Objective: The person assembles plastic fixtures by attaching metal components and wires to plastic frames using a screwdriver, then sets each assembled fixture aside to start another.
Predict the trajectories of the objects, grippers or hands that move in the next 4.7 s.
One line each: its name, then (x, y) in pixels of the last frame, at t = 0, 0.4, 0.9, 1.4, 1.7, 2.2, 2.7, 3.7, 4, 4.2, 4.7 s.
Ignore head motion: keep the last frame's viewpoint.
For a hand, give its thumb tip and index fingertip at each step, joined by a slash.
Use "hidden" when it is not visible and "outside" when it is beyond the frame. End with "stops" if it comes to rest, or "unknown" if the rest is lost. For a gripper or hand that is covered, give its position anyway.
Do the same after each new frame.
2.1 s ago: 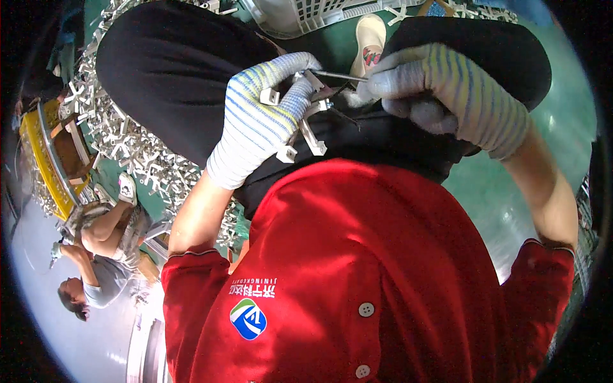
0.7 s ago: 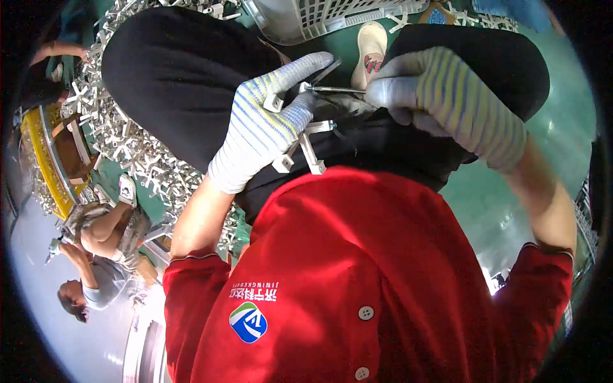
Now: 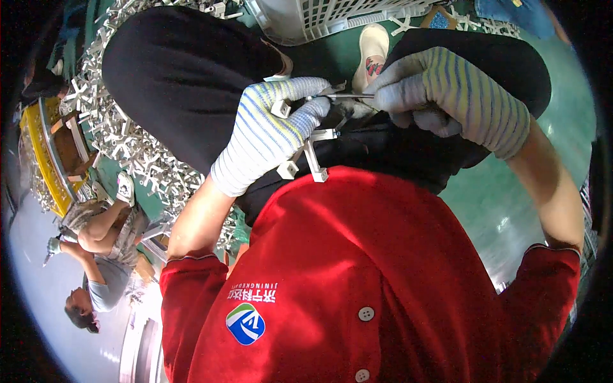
white five-armed plastic frame: (305, 137) (303, 139) (302, 144) (301, 143) (303, 140) (325, 143) (353, 83) (333, 76) stops
yellow and black screwdriver: (387, 97) (393, 95) (386, 109) (381, 105) (386, 116) (367, 77) (419, 57) outside outside outside outside
left hand: (320, 105)/(326, 90) (322, 109)/(332, 91) (311, 107)/(331, 76) (308, 110)/(333, 76) (311, 107)/(329, 69) (349, 93)/(353, 40) (327, 116)/(342, 71) (344, 81)/(350, 61) (340, 80)/(348, 55) (344, 79)/(352, 57) (341, 75)/(346, 53)
right hand: (387, 102)/(377, 98) (421, 114)/(392, 88) (397, 117)/(389, 110) (377, 104)/(382, 100) (393, 111)/(390, 125) (360, 98)/(341, 90) (396, 79)/(391, 78) outside outside outside outside

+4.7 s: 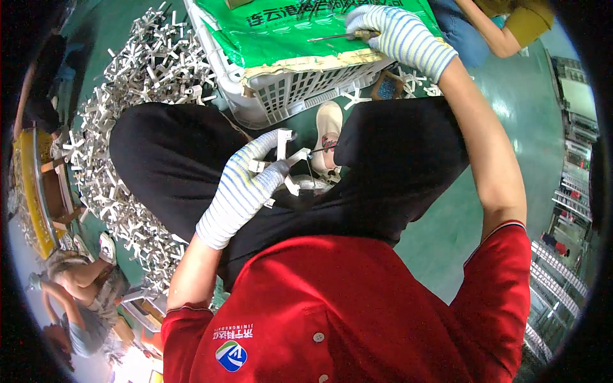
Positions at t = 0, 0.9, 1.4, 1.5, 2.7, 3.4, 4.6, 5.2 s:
white five-armed plastic frame: (280, 167) (281, 182) (278, 200) (278, 200) (277, 210) (262, 217) (261, 221) (264, 215)
yellow and black screwdriver: (362, 35) (343, 97) (325, 135) (326, 134) (311, 138) (339, 189) (337, 193) (334, 187)
bent metal clip with screw: hidden (334, 132) (307, 165) (307, 164) (291, 169) (278, 181) stops
left hand: (287, 166)/(292, 145) (294, 163)/(300, 138) (288, 174)/(292, 152) (289, 174)/(291, 153) (290, 185)/(285, 164) (270, 185)/(275, 172) (270, 192)/(272, 174) (272, 186)/(277, 172)
right hand: (364, 38)/(355, 33) (326, 119)/(325, 108) (304, 160)/(303, 151) (305, 159)/(305, 152) (301, 163)/(306, 153) (355, 202)/(337, 182) (358, 207)/(340, 188) (339, 193)/(321, 179)

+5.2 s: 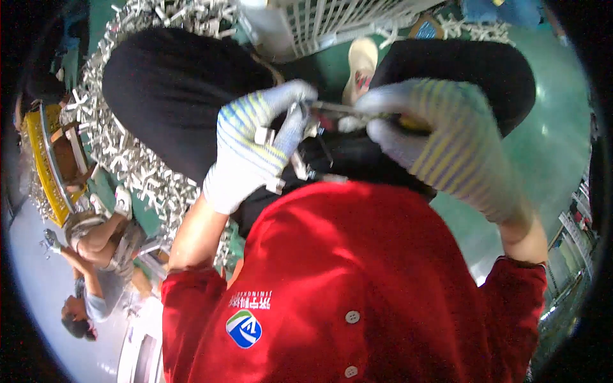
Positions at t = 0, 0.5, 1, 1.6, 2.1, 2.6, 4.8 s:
white five-armed plastic frame: (291, 148) (290, 149) (291, 146) (282, 153) (264, 152) (265, 160) (306, 180)
yellow and black screwdriver: (383, 116) (364, 115) (363, 97) (348, 102) (376, 88) (360, 103) (360, 143)
bent metal clip with screw: (310, 109) (322, 108) (319, 99) (299, 96) (280, 94) (286, 110) (321, 145)
left hand: (302, 113)/(309, 96) (307, 115)/(309, 99) (307, 110)/(306, 98) (292, 112)/(296, 103) (273, 108)/(283, 93) (275, 115)/(288, 101) (305, 149)/(330, 107)
right hand: (389, 124)/(367, 104) (380, 127)/(381, 119) (375, 89)/(359, 88) (377, 121)/(368, 109) (397, 107)/(372, 73) (380, 122)/(358, 90) (386, 155)/(371, 137)

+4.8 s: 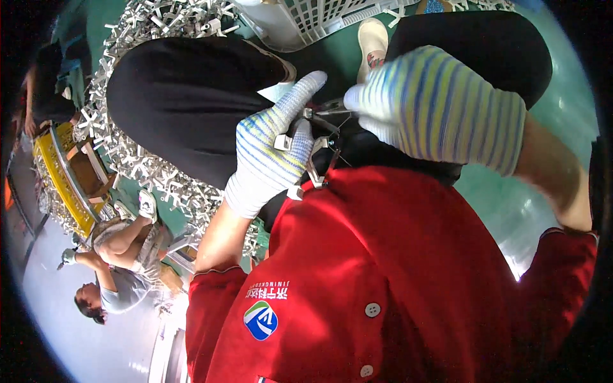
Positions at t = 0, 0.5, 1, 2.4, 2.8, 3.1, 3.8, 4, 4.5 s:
white five-armed plastic frame: (306, 153) (300, 145) (298, 115) (286, 59) (281, 59) (282, 65) (290, 103) stops
yellow and black screwdriver: (358, 108) (374, 105) (338, 35) hidden hidden hidden (354, 10) (357, 13) (358, 15)
bent metal clip with screw: (318, 115) (312, 106) hidden (332, 34) (327, 30) (331, 46) (341, 97) stops
bent metal clip with screw: hidden hidden hidden hidden outside outside (316, 50) (319, 53) (320, 53)
left hand: (303, 122)/(320, 75) (297, 115)/(317, 67) (325, 66)/(311, 10) (301, 52)/(297, 41) (294, 43)/(295, 26) (291, 44)/(299, 32) (300, 74)/(319, 62) (302, 78)/(322, 69) (300, 79)/(320, 72)
right hand: (387, 118)/(370, 102) (363, 107)/(371, 129) (321, 81)/(311, 60) unknown

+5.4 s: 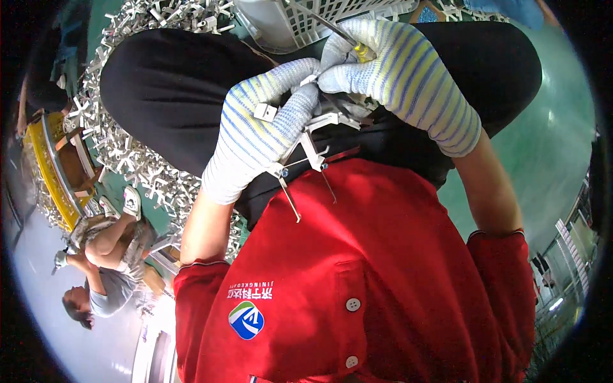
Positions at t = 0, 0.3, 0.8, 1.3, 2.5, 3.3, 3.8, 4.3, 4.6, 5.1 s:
yellow and black screwdriver: (362, 51) (359, 52) (400, 95) (386, 95) (374, 92) (384, 94) (379, 81) (375, 79) (364, 94) (368, 91)
bent metal clip with screw: (352, 118) (357, 122) (341, 112) (338, 114) (337, 125) (331, 125) (330, 122) hidden hidden hidden
bent metal clip with screw: (320, 79) (314, 76) (306, 77) (304, 78) (316, 92) (318, 91) (316, 86) (309, 93) (311, 94) (317, 89)
left hand: (311, 93)/(314, 75) (307, 89)/(312, 75) (296, 80)/(309, 72) (295, 82)/(307, 69) (308, 97)/(312, 83) (311, 101)/(310, 86) (305, 97)/(304, 83) (298, 98)/(299, 86) (301, 97)/(304, 88) (303, 95)/(304, 81)
right hand: (324, 82)/(331, 60) (331, 84)/(333, 72) (409, 112)/(394, 81) (400, 115)/(383, 85) (404, 110)/(375, 87) (386, 111)/(372, 84) (403, 90)/(386, 68) (385, 85)/(372, 64) (381, 110)/(371, 91) (372, 93)/(373, 77)

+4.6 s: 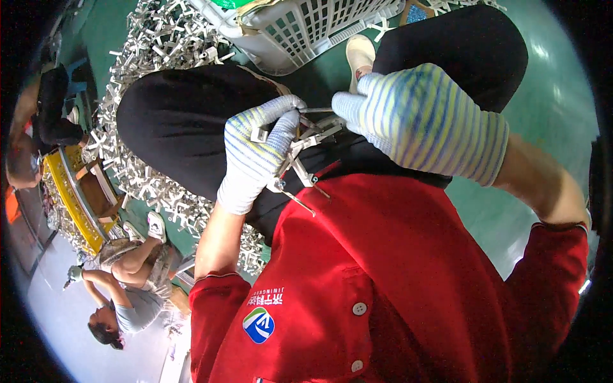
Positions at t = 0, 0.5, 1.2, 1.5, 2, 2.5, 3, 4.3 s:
white five-armed plastic frame: (291, 151) (296, 151) (294, 152) (293, 152) (297, 155) (290, 151) (314, 150) (277, 97)
yellow and black screwdriver: (347, 110) (349, 108) (348, 115) (360, 104) (351, 111) (397, 91) (345, 81) outside
bent metal clip with screw: hidden hidden hidden hidden (328, 142) (341, 130) (372, 147) hidden
bent metal clip with screw: (304, 116) (308, 110) (297, 111) (293, 111) (300, 113) (295, 104) hidden (314, 69)
right hand: (364, 123)/(353, 107) (353, 109)/(352, 94) (366, 128)/(361, 114) (354, 104)/(357, 117) (358, 119)/(340, 104) (387, 138)/(367, 115) (332, 97)/(325, 102) outside

